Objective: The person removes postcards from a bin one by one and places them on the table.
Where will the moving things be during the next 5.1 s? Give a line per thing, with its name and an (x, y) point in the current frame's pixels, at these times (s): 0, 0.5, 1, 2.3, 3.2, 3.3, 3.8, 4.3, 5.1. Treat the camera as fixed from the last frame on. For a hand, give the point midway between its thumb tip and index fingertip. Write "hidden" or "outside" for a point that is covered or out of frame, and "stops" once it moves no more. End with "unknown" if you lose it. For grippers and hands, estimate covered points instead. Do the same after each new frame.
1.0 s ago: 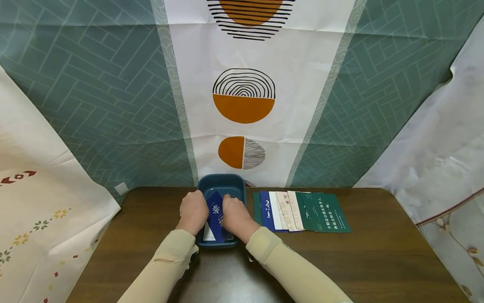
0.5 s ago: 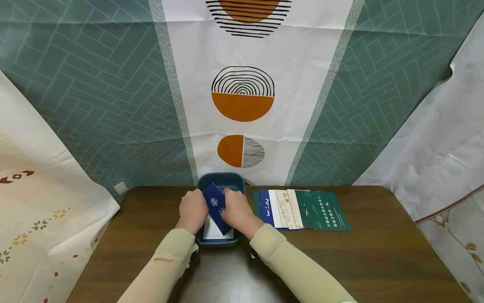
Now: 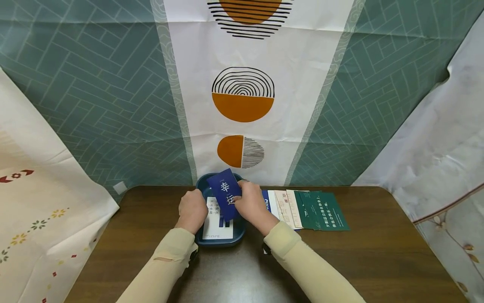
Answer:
dark blue postcard with two large white characters: (228, 194) (255, 182) (291, 178) (333, 205) (331, 207) (331, 207) (326, 204) (331, 208) (331, 208)
right hand: (234, 191) (260, 182) (297, 178) (342, 207) (339, 210) (339, 209) (325, 193) (270, 177) (219, 207)

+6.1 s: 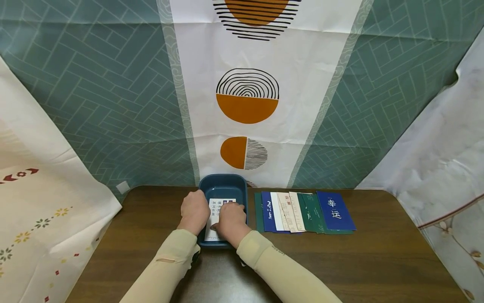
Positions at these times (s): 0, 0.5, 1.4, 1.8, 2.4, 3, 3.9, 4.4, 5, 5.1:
white postcard with blue text stripes: (219, 219) (220, 219) (220, 218) (220, 217) (221, 216) (235, 201) (296, 181) (329, 185) (348, 203) (348, 205)
right hand: (217, 221) (220, 220) (225, 212) (222, 215) (222, 213) (239, 197) (302, 179) (336, 185) (355, 204) (356, 206)

